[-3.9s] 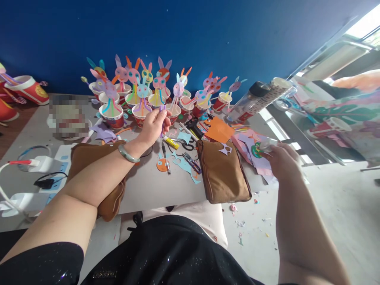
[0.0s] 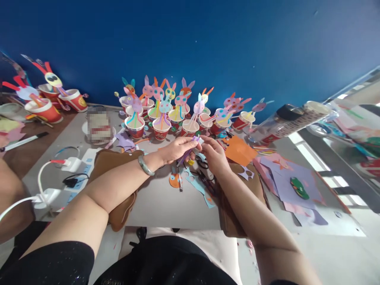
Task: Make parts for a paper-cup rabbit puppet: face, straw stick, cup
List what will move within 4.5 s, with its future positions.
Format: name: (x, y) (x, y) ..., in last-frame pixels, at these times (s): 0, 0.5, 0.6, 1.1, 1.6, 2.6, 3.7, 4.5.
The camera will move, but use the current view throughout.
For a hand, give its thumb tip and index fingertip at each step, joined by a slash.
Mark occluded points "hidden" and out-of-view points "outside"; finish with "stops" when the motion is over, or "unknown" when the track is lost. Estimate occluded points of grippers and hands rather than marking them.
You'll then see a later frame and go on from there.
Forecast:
purple straw bunch: (189, 150) (185, 146) (184, 146) (188, 137) (188, 137) (187, 139) (189, 142) (188, 137)
clear tape roll: hidden (200, 146) (199, 149) (201, 152) (199, 153) (198, 154) (198, 153) (194, 155)
left hand: (203, 140)/(200, 149) (195, 137)/(194, 144) (194, 136)/(193, 143) (192, 137)/(193, 144) (194, 137)/(193, 144) (196, 147)/(195, 145) (197, 147)/(194, 150) (196, 142)/(192, 144)
right hand: (200, 143)/(200, 138) (203, 145)/(201, 141) (202, 146)/(200, 142) (199, 149)/(199, 146) (199, 152)/(198, 147) (199, 152)/(198, 148) (194, 150)/(197, 150) (195, 155)/(194, 150)

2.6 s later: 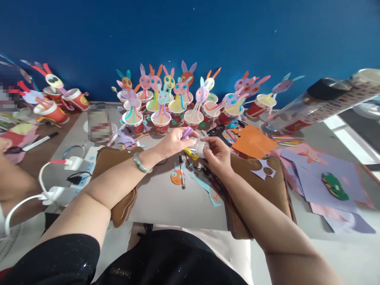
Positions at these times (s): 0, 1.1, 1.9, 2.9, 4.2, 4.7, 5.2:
purple straw bunch: (187, 133) (189, 136) (187, 131) (186, 132) (193, 138) (197, 140) (200, 148)
clear tape roll: (201, 149) (200, 148) (197, 150) (196, 149) (209, 149) (212, 148) (216, 150)
left hand: (197, 141)/(197, 139) (198, 141)/(196, 144) (196, 136)/(192, 138) (194, 135)/(191, 138) (196, 139)/(198, 144) (200, 143)/(205, 147) (205, 152)/(203, 159)
right hand: (201, 147)/(200, 142) (196, 145)/(199, 144) (197, 150)/(196, 144) (197, 149)/(196, 148) (206, 138)/(206, 141) (209, 137)/(209, 139) (208, 143)/(205, 142)

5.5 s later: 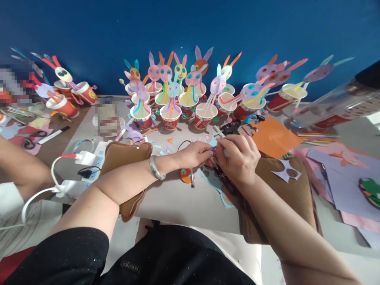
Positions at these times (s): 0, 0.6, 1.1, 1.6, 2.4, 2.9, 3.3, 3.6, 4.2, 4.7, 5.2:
purple straw bunch: (213, 149) (210, 142) (208, 142) (208, 139) (208, 138) (212, 135) (213, 135) (211, 135) (214, 133) (214, 133) (210, 129)
clear tape roll: (226, 151) hidden hidden hidden (224, 142) (226, 146) (225, 146) (228, 143) (224, 145) (227, 142) (222, 140)
left hand: (215, 152)/(211, 161) (218, 146)/(209, 154) (219, 145)/(209, 155) (220, 141)/(211, 150) (212, 142)/(213, 150) (223, 138)/(217, 143) (217, 140)/(214, 139) (214, 140)/(213, 141) (219, 135)/(212, 141) (218, 134)/(210, 140) (213, 129)/(207, 135)
right hand: (218, 144)/(214, 141) (212, 149)/(208, 144) (213, 148)/(208, 146) (214, 148)/(208, 139) (215, 147)/(207, 133) (215, 146)/(223, 129) (215, 144)/(217, 131) (213, 145)/(209, 132) (214, 144)/(216, 128) (210, 146)/(222, 126) (219, 142)/(221, 133)

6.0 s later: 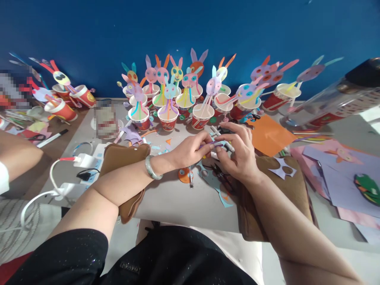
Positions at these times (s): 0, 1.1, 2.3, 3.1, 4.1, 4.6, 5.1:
purple straw bunch: (217, 144) (212, 136) (207, 129) (215, 146) (216, 145) (211, 133) (208, 125)
clear tape roll: (223, 150) (219, 147) (211, 138) (214, 157) (216, 157) (216, 143) (213, 135)
small purple-handled scissors: (223, 180) (223, 180) (238, 170) (236, 146) (247, 135) hidden hidden
left hand: (216, 145)/(209, 147) (214, 138)/(209, 139) (209, 129)/(202, 133) (218, 148)/(210, 150) (221, 146)/(210, 149) (212, 134)/(207, 138) (206, 128)/(203, 132)
right hand: (217, 146)/(214, 139) (222, 139)/(227, 139) (230, 166)/(233, 170) (227, 147)/(232, 142) (233, 134)/(241, 139) (227, 140)/(229, 141) (216, 152)/(225, 156)

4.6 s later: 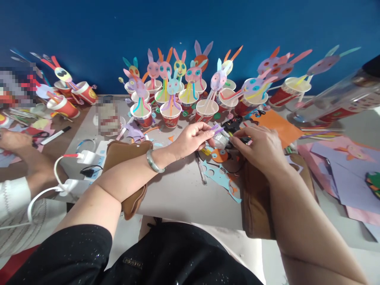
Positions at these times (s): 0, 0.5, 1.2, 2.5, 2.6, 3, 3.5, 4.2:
purple straw bunch: (216, 129) (212, 121) (208, 116) (206, 112) (206, 113) (206, 112) (206, 112) (215, 126)
clear tape roll: (220, 139) (217, 132) (214, 125) (213, 123) (213, 122) (213, 123) (213, 123) (220, 137)
orange paper rabbit face: (219, 155) (219, 155) (218, 157) (212, 165) (200, 173) (189, 171) stops
left hand: (216, 130)/(212, 135) (210, 124)/(207, 128) (206, 118)/(203, 122) (204, 115)/(201, 119) (204, 115)/(201, 119) (204, 115)/(201, 119) (204, 115)/(203, 118) (217, 127)/(211, 131)
right hand: (232, 137)/(234, 138) (220, 149)/(229, 153) (224, 149)/(229, 154) (210, 161)/(221, 166) (199, 169)/(209, 172) (199, 163)/(204, 165) (205, 166)/(211, 172) (222, 141)/(235, 144)

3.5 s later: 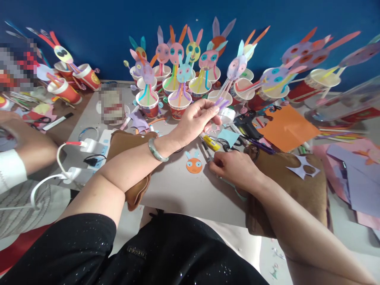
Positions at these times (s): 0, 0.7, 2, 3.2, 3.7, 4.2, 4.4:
purple straw bunch: (221, 103) (230, 119) (223, 104) (226, 107) stops
clear tape roll: (227, 116) (234, 132) (231, 114) (232, 120) stops
orange paper rabbit face: (194, 165) (194, 165) (208, 153) (193, 165) stops
black and clear pen: (206, 151) hidden hidden (199, 152) (202, 164) (197, 168) (197, 169)
left hand: (218, 107)/(217, 110) (232, 121)/(224, 125) (222, 105)/(217, 112) (228, 110)/(220, 116) stops
right hand: (212, 162)/(217, 168) (235, 137)/(250, 140) (215, 153)/(221, 150) (197, 167)/(195, 166) (199, 163)/(208, 168) (192, 166)/(204, 168) (198, 159)/(209, 164)

